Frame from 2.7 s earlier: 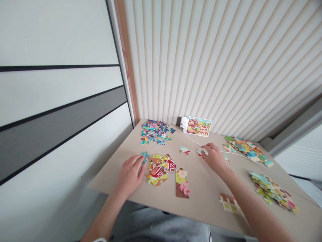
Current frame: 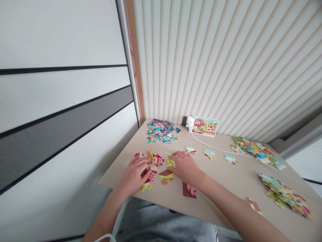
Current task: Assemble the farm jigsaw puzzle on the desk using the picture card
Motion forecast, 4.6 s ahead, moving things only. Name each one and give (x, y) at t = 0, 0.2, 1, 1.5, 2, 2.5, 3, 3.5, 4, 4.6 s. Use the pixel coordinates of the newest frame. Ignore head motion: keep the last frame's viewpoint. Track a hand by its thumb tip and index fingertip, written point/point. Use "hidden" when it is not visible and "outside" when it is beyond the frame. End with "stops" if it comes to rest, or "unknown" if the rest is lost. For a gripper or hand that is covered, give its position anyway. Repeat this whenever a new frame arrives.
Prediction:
brown puzzle piece with green stripe: (167, 176) (167, 176) (167, 176) (167, 176) (167, 176) (167, 176) (172, 170) (209, 180) (210, 187) (213, 187)
left hand: (150, 170)/(150, 171) (150, 171)/(154, 161) (141, 166)/(148, 159) (141, 166)/(148, 161) (141, 166)/(148, 161) (142, 167)/(148, 161) (142, 166)/(147, 161) (142, 166)/(148, 159) (178, 188)/(186, 184) (185, 193)/(193, 185)
right hand: (170, 168)/(170, 158) (175, 167)/(171, 158) (178, 166)/(171, 157) (176, 162)/(170, 155) (178, 159)/(173, 153) (169, 185)/(166, 173) (171, 171)/(172, 169) (212, 183)/(212, 172) (213, 189)/(217, 193) (218, 190)/(218, 187)

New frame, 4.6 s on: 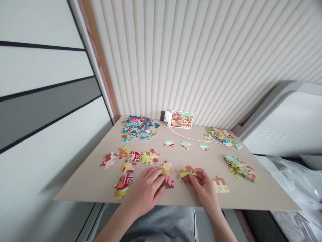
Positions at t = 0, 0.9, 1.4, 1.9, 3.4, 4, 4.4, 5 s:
brown puzzle piece with green stripe: (188, 174) (192, 174) (192, 174) (190, 174) (189, 184) (179, 180) (180, 180) (159, 181)
left hand: (162, 186)/(170, 177) (161, 186)/(169, 177) (162, 186)/(168, 178) (161, 186)/(169, 177) (162, 186)/(169, 177) (163, 186)/(170, 176) (162, 186)/(169, 176) (153, 191)/(157, 175)
right hand: (191, 175)/(192, 173) (196, 174)/(197, 171) (195, 174)/(199, 173) (191, 176)/(196, 176) (185, 175)/(183, 177) (184, 182)/(178, 174) (183, 186)/(178, 173) (161, 185)/(155, 172)

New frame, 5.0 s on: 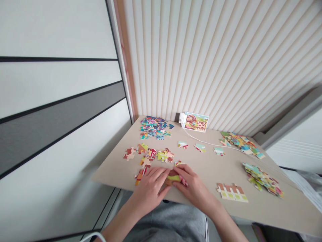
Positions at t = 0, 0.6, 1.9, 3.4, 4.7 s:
brown puzzle piece with green stripe: (174, 178) (172, 185) (202, 184) stops
yellow-green puzzle piece: (163, 155) (163, 155) (163, 155) (164, 156) (144, 150)
left hand: (168, 186)/(172, 172) (167, 185)/(170, 177) (175, 189)/(182, 182) (161, 164)/(164, 154) (170, 168)/(174, 158)
right hand: (176, 182)/(171, 169) (175, 180)/(171, 164) (208, 178)/(204, 178) (205, 185)/(202, 181) (206, 183)/(203, 180)

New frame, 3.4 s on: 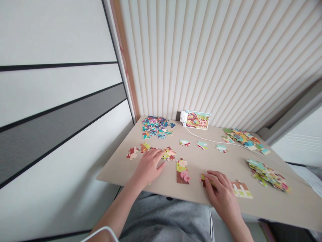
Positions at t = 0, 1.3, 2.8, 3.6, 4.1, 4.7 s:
small red barn window puzzle piece: hidden hidden (170, 151) (154, 153) stops
pale spotted cow puzzle piece: (171, 155) (173, 159) (165, 165) stops
yellow-green puzzle piece: (166, 155) (145, 149) stops
left hand: (163, 162)/(165, 153) (172, 166)/(176, 156) (167, 153)/(174, 152) (184, 179)/(192, 173) (184, 183)/(189, 180) (185, 186)/(196, 182)
right hand: (208, 182)/(204, 178) (208, 180)/(205, 177) (208, 180)/(205, 178) (201, 184)/(193, 178) (197, 185)/(193, 180) (203, 187)/(198, 172)

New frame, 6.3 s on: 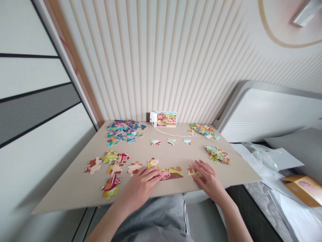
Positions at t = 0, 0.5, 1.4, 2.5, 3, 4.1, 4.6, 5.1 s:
white fence puzzle section: (196, 171) (198, 174) (191, 170) stops
left hand: (153, 183)/(166, 176) (154, 183)/(166, 177) (155, 183)/(166, 176) (154, 183)/(166, 176) (155, 183)/(166, 176) (154, 183)/(165, 176) (164, 196)/(169, 176) (171, 198)/(172, 173)
right hand: (195, 176)/(192, 167) (197, 180)/(193, 170) (189, 176)/(184, 171) (191, 176)/(182, 173) (190, 176)/(181, 173) (199, 166)/(194, 161) (192, 175)/(186, 168) (192, 175)/(186, 169)

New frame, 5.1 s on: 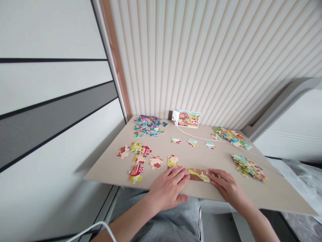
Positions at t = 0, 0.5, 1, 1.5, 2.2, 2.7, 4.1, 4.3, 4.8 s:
white fence puzzle section: (212, 176) (218, 177) (222, 178) stops
pale blue and green puzzle piece: hidden hidden (239, 158) (239, 158) (245, 159) (241, 160) (224, 158) (219, 156) (204, 142)
left hand: (190, 200)/(192, 175) (189, 200)/(192, 177) (189, 198)/(191, 177) (186, 196)/(191, 176) (186, 195)/(192, 176) (186, 195)/(191, 176) (186, 195)/(191, 175) (186, 196)/(191, 175) (195, 155)/(196, 153)
right hand: (214, 182)/(207, 174) (220, 182)/(212, 175) (239, 169)/(235, 164) (241, 165)/(243, 159) (251, 165)/(254, 160) (246, 166)/(253, 158) (224, 162)/(221, 160) (222, 161)/(219, 153) (205, 144)/(202, 139)

